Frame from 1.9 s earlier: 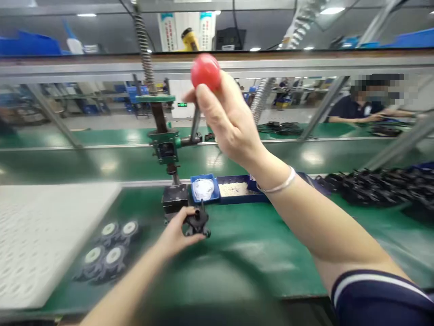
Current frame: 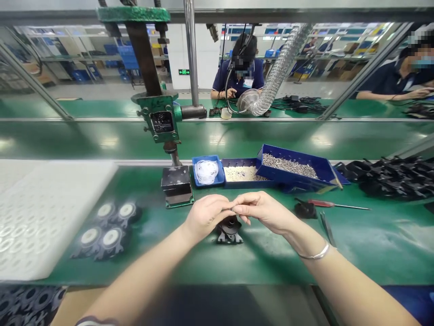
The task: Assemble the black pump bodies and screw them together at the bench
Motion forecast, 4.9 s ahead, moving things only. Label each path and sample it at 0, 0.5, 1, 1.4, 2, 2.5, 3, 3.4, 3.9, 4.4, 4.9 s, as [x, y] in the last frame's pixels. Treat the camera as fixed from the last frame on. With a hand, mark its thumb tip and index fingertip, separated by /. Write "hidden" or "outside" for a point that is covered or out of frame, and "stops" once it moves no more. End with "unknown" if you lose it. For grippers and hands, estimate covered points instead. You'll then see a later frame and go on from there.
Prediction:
left hand: [234, 213]/[236, 206] [216, 208]/[221, 208] [219, 221]/[219, 220] [219, 224]/[223, 225] [231, 247]/[227, 216] [233, 244]/[229, 211] [232, 241]/[229, 212] [231, 227]/[227, 203] [231, 212]/[237, 204] [231, 233]/[231, 235] [234, 238]/[233, 240]
right hand: [234, 210]/[231, 211] [239, 202]/[232, 201] [229, 211]/[230, 215] [233, 218]/[227, 215] [236, 222]/[228, 216] [276, 167]/[275, 162] [281, 161]/[286, 164] [274, 167]/[277, 174] [248, 200]/[247, 204] [244, 224]/[238, 225] [246, 230]/[240, 226]

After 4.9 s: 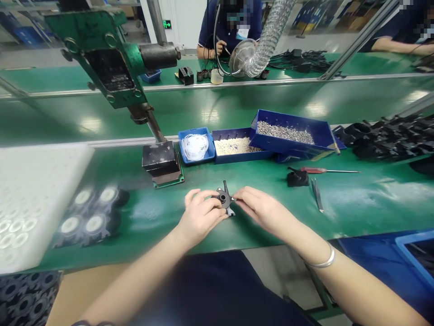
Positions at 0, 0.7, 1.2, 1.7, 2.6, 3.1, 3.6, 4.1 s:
black pump body with spout: [224, 201] [224, 205] [222, 204] [250, 209] outside outside outside outside
left hand: [225, 212]/[225, 214] [223, 216]/[221, 196] [226, 212]/[222, 191] [244, 223]/[238, 194] [253, 224]/[251, 200] unknown
right hand: [238, 203]/[232, 200] [237, 210]/[230, 203] [241, 211]/[237, 197] [245, 222]/[255, 198] [420, 183]/outside outside unknown

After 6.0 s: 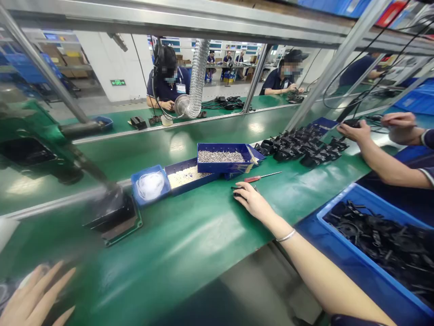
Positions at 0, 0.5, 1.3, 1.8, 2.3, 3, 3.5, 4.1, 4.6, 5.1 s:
steel press lever with red knob: [51, 72] [51, 72] [51, 72] [51, 72] [51, 72] [51, 72] [51, 72] [56, 119] [62, 167] outside
black pump base with white impeller: hidden hidden [168, 253] [173, 238] [168, 244] [173, 246] [171, 245] [87, 210] [89, 203] [90, 210]
black pump cover with spout: [239, 192] [223, 210] [215, 209] [181, 214] [178, 232] [184, 233] [181, 231] [97, 197] [98, 194] [98, 200]
right hand: [235, 196]/[232, 194] [221, 208]/[219, 207] [214, 203]/[211, 204] [170, 209]/[174, 210] [169, 235]/[172, 227] [170, 236]/[179, 234] [167, 237]/[175, 232] unknown

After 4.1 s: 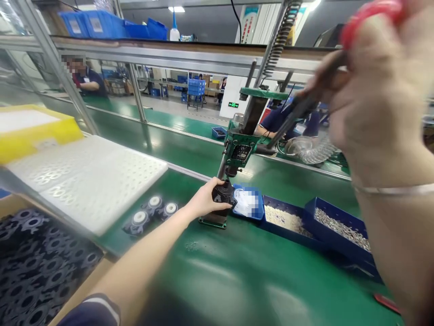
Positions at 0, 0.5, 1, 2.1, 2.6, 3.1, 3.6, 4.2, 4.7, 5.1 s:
steel press lever with red knob: [279, 151] [280, 181] [312, 179] [275, 135] stops
black pump base with white impeller: [223, 197] [224, 192] [227, 199] [255, 276] [255, 275] [253, 275] stops
black pump cover with spout: [224, 190] [224, 187] [228, 194] [258, 269] stops
left hand: [231, 206]/[224, 186] [232, 202]/[226, 182] [234, 211]/[227, 189] [253, 288]/[262, 262] [254, 292]/[261, 260] [255, 292]/[261, 262] stops

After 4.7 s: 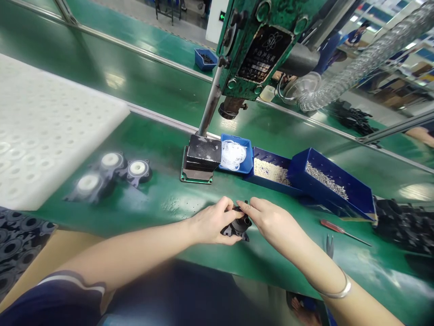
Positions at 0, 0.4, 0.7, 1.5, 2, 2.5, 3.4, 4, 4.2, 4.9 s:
left hand: [239, 241]/[244, 215] [240, 240]/[245, 216] [236, 239]/[245, 216] [234, 236]/[246, 217] [238, 235]/[244, 216] [238, 234]/[245, 217] [248, 216]/[240, 212] [238, 220]/[237, 222] [234, 221]/[234, 225] [241, 243]/[247, 218]
right hand: [251, 211]/[240, 204] [259, 224]/[258, 224] [244, 240]/[239, 236] [250, 249]/[237, 233] [327, 175]/[327, 174] [321, 167]/[322, 172] [314, 178]/[305, 172] [322, 175]/[323, 178] [334, 171]/[333, 177] [260, 227]/[252, 226]

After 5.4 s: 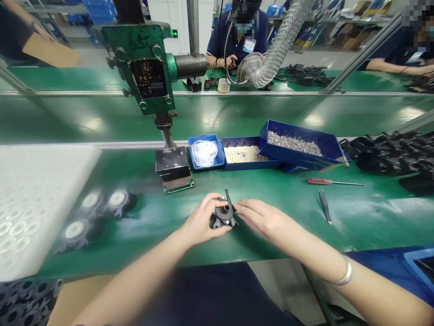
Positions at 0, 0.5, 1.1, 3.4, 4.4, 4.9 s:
black pump body with wide socket: hidden hidden hidden [376, 146] [240, 216] [228, 222]
left hand: [228, 230]/[228, 204] [224, 222]/[223, 205] [226, 223]/[223, 206] [270, 243]/[276, 228] [230, 205]/[246, 208] [218, 215]/[235, 208]
right hand: [245, 217]/[234, 209] [243, 223]/[232, 209] [239, 224]/[235, 208] [375, 146]/[379, 138] [332, 176]/[333, 174] [339, 183]/[337, 189]

